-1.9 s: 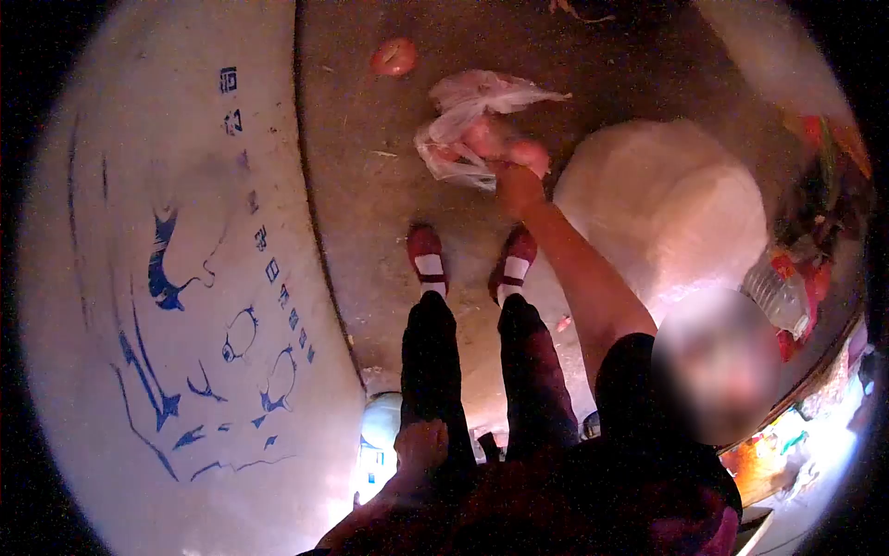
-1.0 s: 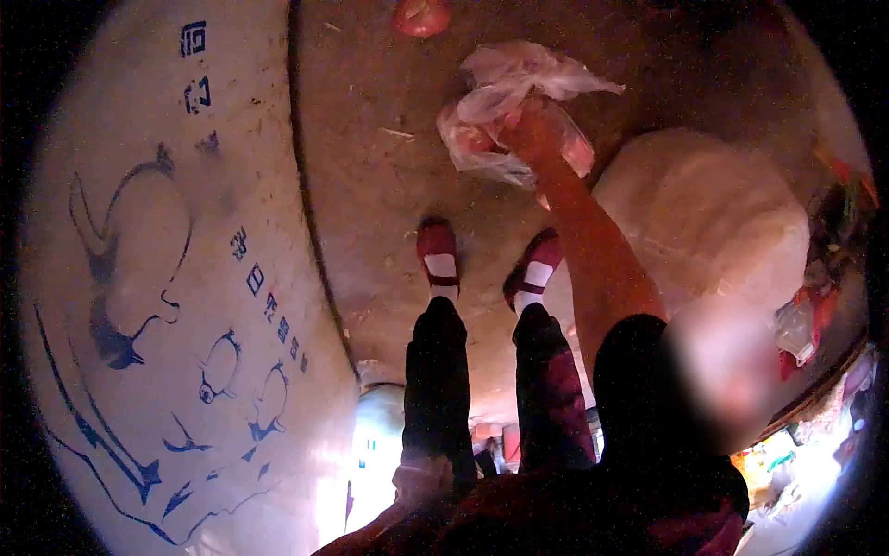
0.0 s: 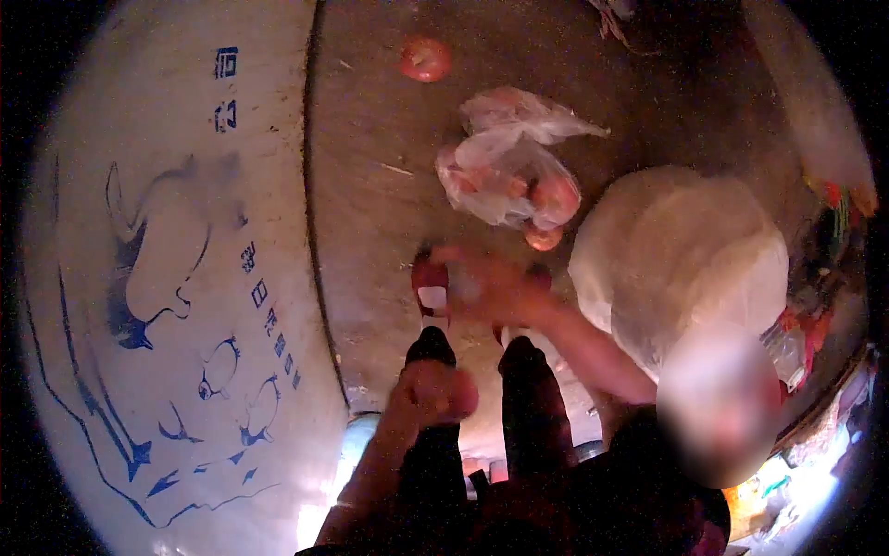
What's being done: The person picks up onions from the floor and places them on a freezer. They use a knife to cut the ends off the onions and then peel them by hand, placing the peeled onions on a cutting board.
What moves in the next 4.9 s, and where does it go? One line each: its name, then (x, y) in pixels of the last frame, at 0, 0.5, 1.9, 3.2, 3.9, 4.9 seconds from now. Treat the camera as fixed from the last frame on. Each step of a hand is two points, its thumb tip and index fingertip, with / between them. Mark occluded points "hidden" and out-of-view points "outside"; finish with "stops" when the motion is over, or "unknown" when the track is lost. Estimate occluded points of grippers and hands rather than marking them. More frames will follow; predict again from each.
large red onion: (450, 393) (489, 439) outside outside outside outside
red onion: (425, 58) (422, 68) outside hidden hidden hidden
left hand: (443, 388)/(440, 358) (503, 463)/(505, 427) outside outside outside outside
right hand: (445, 309)/(440, 252) (418, 91)/(406, 60) outside unknown

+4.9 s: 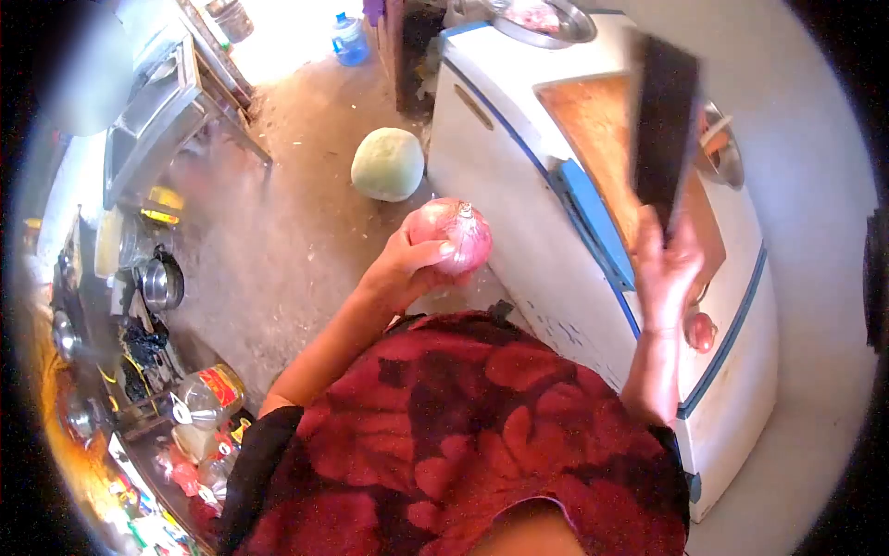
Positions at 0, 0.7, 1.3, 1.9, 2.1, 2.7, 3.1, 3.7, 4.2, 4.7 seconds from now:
large red onion: (451, 236) (441, 212) (433, 195) (354, 209) (306, 199) (331, 152) (255, 133) (194, 122) (228, 114) (278, 115)
cleaver with wooden handle: (663, 139) (354, 232) (420, 234) (358, 244) (341, 237) (335, 191) (281, 141) (282, 107) (558, 96) (634, 164)
left hand: (448, 247)/(465, 213) (361, 234)/(377, 219) (427, 222)/(444, 207) (362, 206)/(360, 213) (298, 191)/(294, 201) (343, 157)/(351, 157) (265, 150)/(277, 152) (184, 117)/(208, 116) (220, 107)/(244, 109) (272, 108)/(292, 110)
right hand: (643, 215)/(647, 206) (426, 263)/(411, 226) (493, 278)/(485, 232) (410, 261)/(395, 237) (393, 254)/(370, 225) (406, 178)/(379, 148) (326, 125)/(313, 106) (276, 114)/(284, 108) (493, 107)/(523, 101) (615, 172)/(629, 168)

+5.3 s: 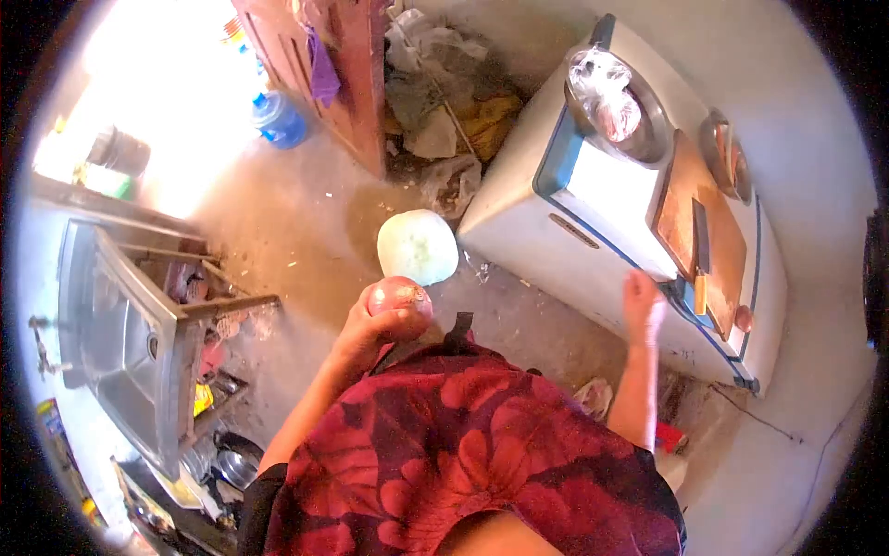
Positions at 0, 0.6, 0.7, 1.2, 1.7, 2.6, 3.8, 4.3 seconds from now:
large red onion: (397, 307) (414, 316) (428, 328) (537, 383) (564, 351) (618, 332) (686, 408) (687, 432)
cleaver with wooden handle: (700, 247) (700, 247) (700, 247) (700, 247) (700, 247) (694, 241) (661, 459) (679, 431)
left hand: (406, 311)/(400, 283) (417, 320)/(421, 297) (434, 332)/(435, 308) (543, 386)/(533, 358) (577, 346)/(561, 328) (622, 337)/(616, 314) (690, 413)/(685, 401) (688, 435)/(684, 428)
right hand: (628, 276)/(630, 275) (519, 373)/(524, 367) (517, 376)/(523, 370) (573, 407)/(576, 406) (561, 425)/(559, 427) (689, 290)/(705, 289) (652, 465)/(657, 463) (676, 460)/(687, 457)

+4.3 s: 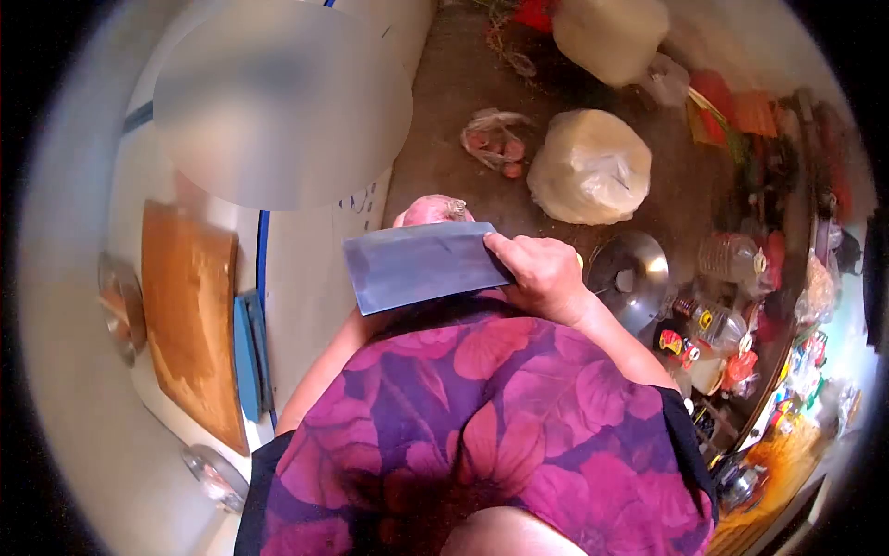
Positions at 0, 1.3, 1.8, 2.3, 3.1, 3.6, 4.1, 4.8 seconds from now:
large red onion: (436, 217) (496, 95) (489, 99) (485, 85) (431, 40) (437, 34) (430, 35) (421, 29)
cleaver with wooden handle: (432, 265) (489, 142) (530, 117) (520, 47) (488, 28) (418, 82) (414, 84) (411, 67)
left hand: (435, 238)/(434, 208) (512, 90)/(514, 90) (500, 87)/(487, 78) (487, 83)/(474, 54) (417, 22)/(435, 18) (415, 30)/(434, 21) (416, 32)/(433, 23) (406, 36)/(422, 25)
right hand: (499, 274)/(492, 243) (538, 155)/(536, 131) (542, 149)/(545, 145) (520, 68)/(513, 83) (525, 64)/(521, 22) (504, 82)/(488, 45) (501, 81)/(485, 47) (489, 78)/(476, 43)

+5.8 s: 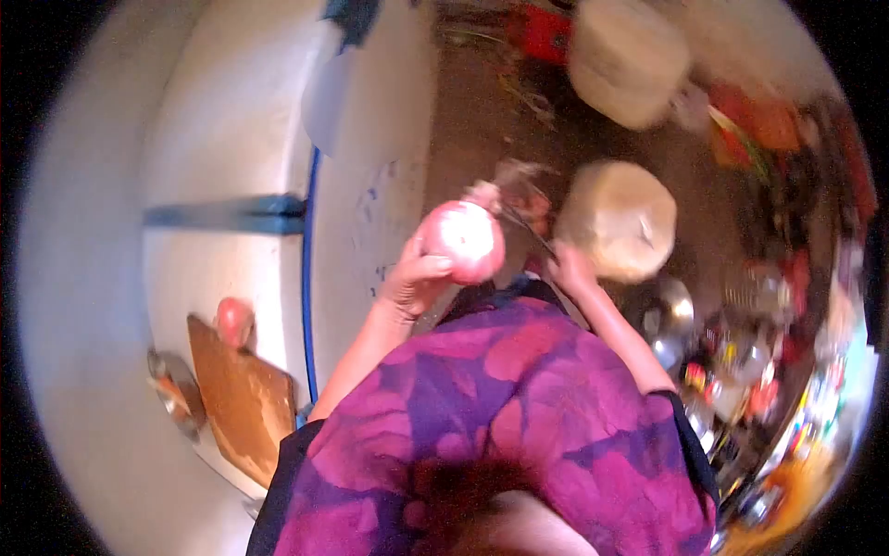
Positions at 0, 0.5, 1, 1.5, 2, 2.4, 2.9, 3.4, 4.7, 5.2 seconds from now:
large red onion: (461, 242) (408, 304) (208, 374) (219, 386) stops
red onion: (233, 321) (233, 321) (233, 321) (233, 321) (232, 312) (244, 317) (318, 265) (385, 240) (448, 212) (461, 261)
cleaver with wooden handle: (525, 227) (517, 234) (487, 219) (480, 224) (507, 243) (493, 210) (351, 364) (383, 335) (457, 277) (515, 235)
left hand: (455, 266)/(472, 206) (390, 313)/(400, 273) (223, 379)/(191, 382) (225, 378)/(194, 385) (246, 321)/(216, 307) (200, 330)/(235, 287) (292, 312)/(315, 245) (376, 289)/(398, 238) (420, 226)/(447, 205) (473, 297)/(454, 217)
right hand: (547, 261)/(551, 251) (553, 256)/(557, 248) (525, 234)/(531, 227) (526, 252)/(532, 246) (535, 271)/(540, 265) (510, 249)/(512, 250) (442, 352)/(406, 321) (486, 322)/(462, 292) (536, 287)/(527, 256) (548, 277)/(543, 255)

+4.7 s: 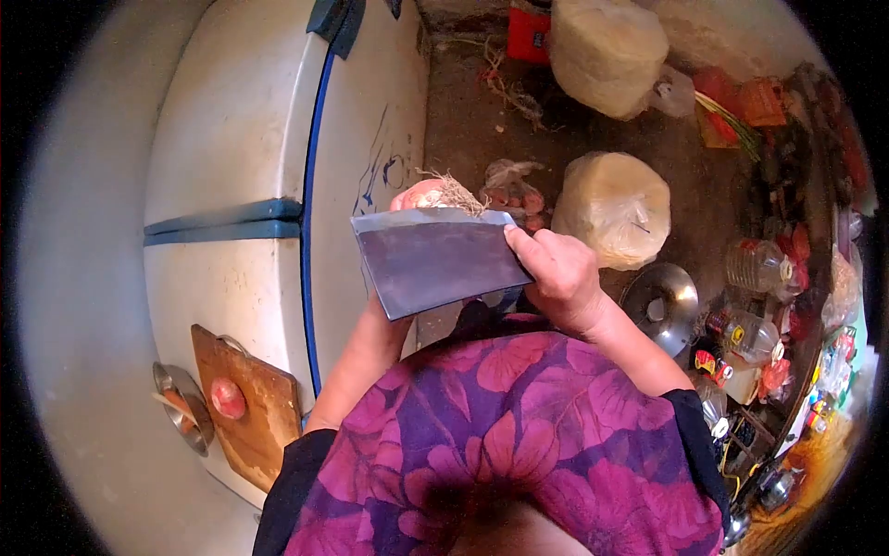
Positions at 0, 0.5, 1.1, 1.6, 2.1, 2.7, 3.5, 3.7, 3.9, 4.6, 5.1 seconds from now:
red onion: (433, 200) (448, 243) (463, 250) (419, 249) (355, 263) (326, 271) (352, 259) (337, 257) (354, 248) (327, 282) (227, 343)
cleaver with wooden handle: (444, 259) (505, 224) (476, 180) (453, 177) (390, 193) (420, 185) (352, 322) (383, 276) (358, 304) (452, 213) (310, 181)
left hand: (406, 213)/(431, 193) (459, 273)/(437, 202) (450, 284)/(445, 206) (418, 292)/(391, 222) (343, 285)/(354, 231) (305, 285)/(333, 233) (317, 294)/(344, 258) (318, 278)/(352, 248) (335, 283)/(355, 246) (316, 309)/(344, 239) (216, 356)/(224, 314)
right hand: (523, 263)/(510, 232) (541, 263)/(534, 241) (491, 221)/(478, 225) (453, 238)/(454, 235) (409, 269)/(409, 248) (437, 252)/(432, 247) (435, 307)/(407, 279) (462, 289)/(432, 260) (444, 299)/(414, 272) (486, 259)/(475, 226) (369, 237)/(346, 197)

